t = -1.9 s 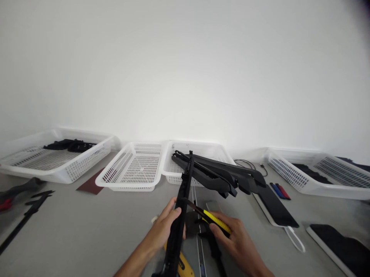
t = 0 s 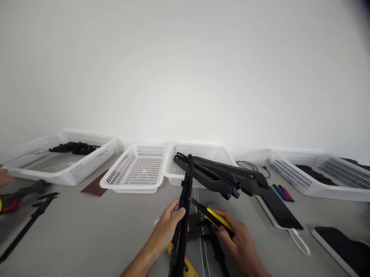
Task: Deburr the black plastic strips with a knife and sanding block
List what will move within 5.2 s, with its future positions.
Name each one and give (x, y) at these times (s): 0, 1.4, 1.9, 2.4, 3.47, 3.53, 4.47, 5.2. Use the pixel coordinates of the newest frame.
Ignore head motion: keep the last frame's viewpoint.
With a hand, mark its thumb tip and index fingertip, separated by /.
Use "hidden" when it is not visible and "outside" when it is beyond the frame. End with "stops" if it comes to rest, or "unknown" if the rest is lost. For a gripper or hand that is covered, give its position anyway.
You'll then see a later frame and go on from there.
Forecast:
long black plastic strip: (183, 212) (184, 217) (184, 222) (188, 221) (187, 229) (188, 228) hidden (178, 237)
yellow and black utility knife: (214, 216) (214, 216) (212, 218) (204, 221) (212, 219) (211, 218) (208, 220) (215, 222)
left hand: (187, 206)/(187, 207) (190, 210)/(183, 202) (188, 207)/(184, 201) (189, 211)/(189, 202) stops
right hand: (219, 226)/(209, 215) (218, 224)/(206, 210) (216, 226)/(206, 214) (206, 227)/(198, 211) (213, 225)/(205, 213) (213, 224)/(204, 212) (211, 229)/(200, 215) (217, 228)/(207, 218)

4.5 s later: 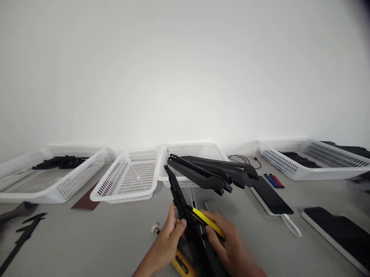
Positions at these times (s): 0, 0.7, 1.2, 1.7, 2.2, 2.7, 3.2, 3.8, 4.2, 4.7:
long black plastic strip: hidden (177, 240) (178, 242) (178, 242) (179, 244) (181, 255) stops
yellow and black utility knife: (203, 219) (211, 220) (210, 219) (213, 213) (215, 210) (213, 215) (212, 218) (214, 215) stops
right hand: (207, 227)/(196, 216) (214, 226)/(203, 217) (213, 221)/(204, 213) (214, 218)/(205, 209) (215, 216)/(207, 207) (215, 220)/(205, 213) (214, 222)/(204, 214) (217, 219)/(207, 211) stops

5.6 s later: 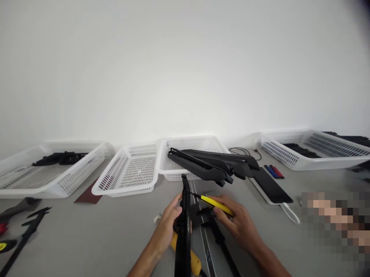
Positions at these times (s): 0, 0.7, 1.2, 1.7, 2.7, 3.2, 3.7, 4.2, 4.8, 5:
long black plastic strip: (183, 239) (186, 232) (187, 228) (184, 221) (185, 215) (184, 213) (185, 213) (184, 210) (183, 205) (183, 204)
yellow and black utility knife: (213, 202) (216, 201) (211, 199) (211, 203) (206, 206) (209, 201) (209, 200) (208, 206) (210, 202) (210, 203)
left hand: (182, 203)/(183, 193) (181, 197)/(184, 193) (183, 201)/(185, 194) (182, 198)/(185, 193) (182, 201)/(182, 192) (183, 200)/(182, 193) (186, 200)/(187, 204) stops

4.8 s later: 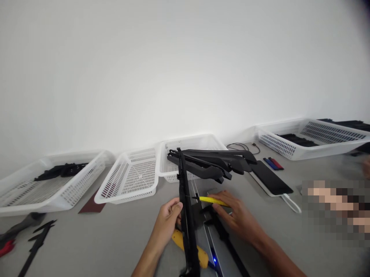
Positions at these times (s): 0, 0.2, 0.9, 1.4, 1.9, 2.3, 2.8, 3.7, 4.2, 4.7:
long black plastic strip: (186, 206) (185, 205) (185, 205) (183, 200) (183, 198) (180, 202) (181, 199) (181, 197) (185, 200) (186, 201)
yellow and black utility knife: (211, 200) (211, 201) (213, 203) (207, 206) (207, 203) (207, 203) (211, 203) (210, 210) stops
left hand: (186, 201)/(188, 206) (186, 200)/(188, 204) (185, 199)/(188, 203) (182, 199)/(182, 193) (183, 200)/(181, 191) (173, 194)/(176, 189) (178, 196)/(185, 199) (179, 196)/(183, 203) (184, 198)/(187, 205) (184, 200)/(187, 207)
right hand: (212, 203)/(206, 199) (213, 204)/(206, 201) (214, 205)/(207, 200) (210, 208)/(205, 204) (209, 207)/(204, 203) (209, 206)/(204, 201) (212, 205)/(208, 203) (213, 212)/(210, 214) (212, 211)/(207, 208) (213, 212)/(207, 210)

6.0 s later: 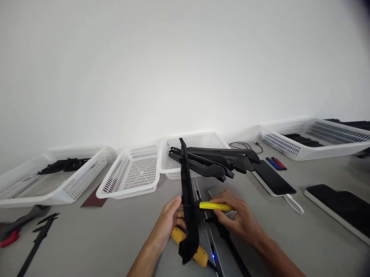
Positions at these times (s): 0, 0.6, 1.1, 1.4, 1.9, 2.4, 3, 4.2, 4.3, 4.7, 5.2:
long black plastic strip: (187, 195) (182, 187) (179, 184) (176, 176) (178, 177) (177, 176) hidden (175, 179) (176, 178) (178, 179) (179, 178)
yellow and black utility knife: (212, 206) (213, 199) (214, 206) (211, 201) (212, 206) (212, 207) (210, 209) (205, 213) stops
left hand: (184, 195)/(191, 202) (184, 195)/(183, 207) (181, 192)/(186, 194) (182, 197)/(185, 188) (181, 198)/(187, 194) (179, 195)/(183, 193) unknown
right hand: (216, 207)/(211, 206) (215, 202)/(210, 199) (216, 206)/(213, 206) (214, 204)/(210, 203) (215, 207)/(211, 209) (215, 209)/(211, 209) (213, 210)/(210, 212) (209, 214)/(204, 211) (209, 216)/(203, 213) (208, 219)/(202, 215) (207, 213)/(202, 212)

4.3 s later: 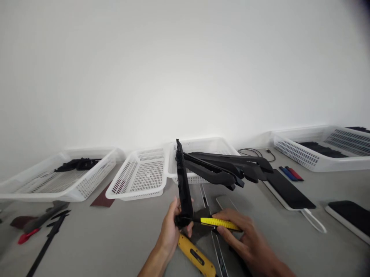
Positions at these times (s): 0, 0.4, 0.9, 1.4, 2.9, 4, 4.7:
long black plastic strip: (183, 183) (185, 184) (186, 183) (184, 186) (186, 186) (192, 196) (192, 197)
yellow and black utility knife: (213, 222) (211, 225) (210, 222) (215, 221) (215, 214) (217, 212) (216, 207)
left hand: (179, 196)/(192, 203) (174, 196)/(194, 195) (174, 198)/(195, 197) (182, 197)/(194, 196) (189, 204)/(198, 199) (196, 213)/(199, 211) (196, 220)/(199, 211)
right hand: (217, 225)/(211, 221) (216, 229)/(209, 223) (215, 222)/(210, 221) (219, 223)/(215, 221) (219, 218)/(215, 214) (221, 215)/(217, 212) (222, 212)/(215, 206)

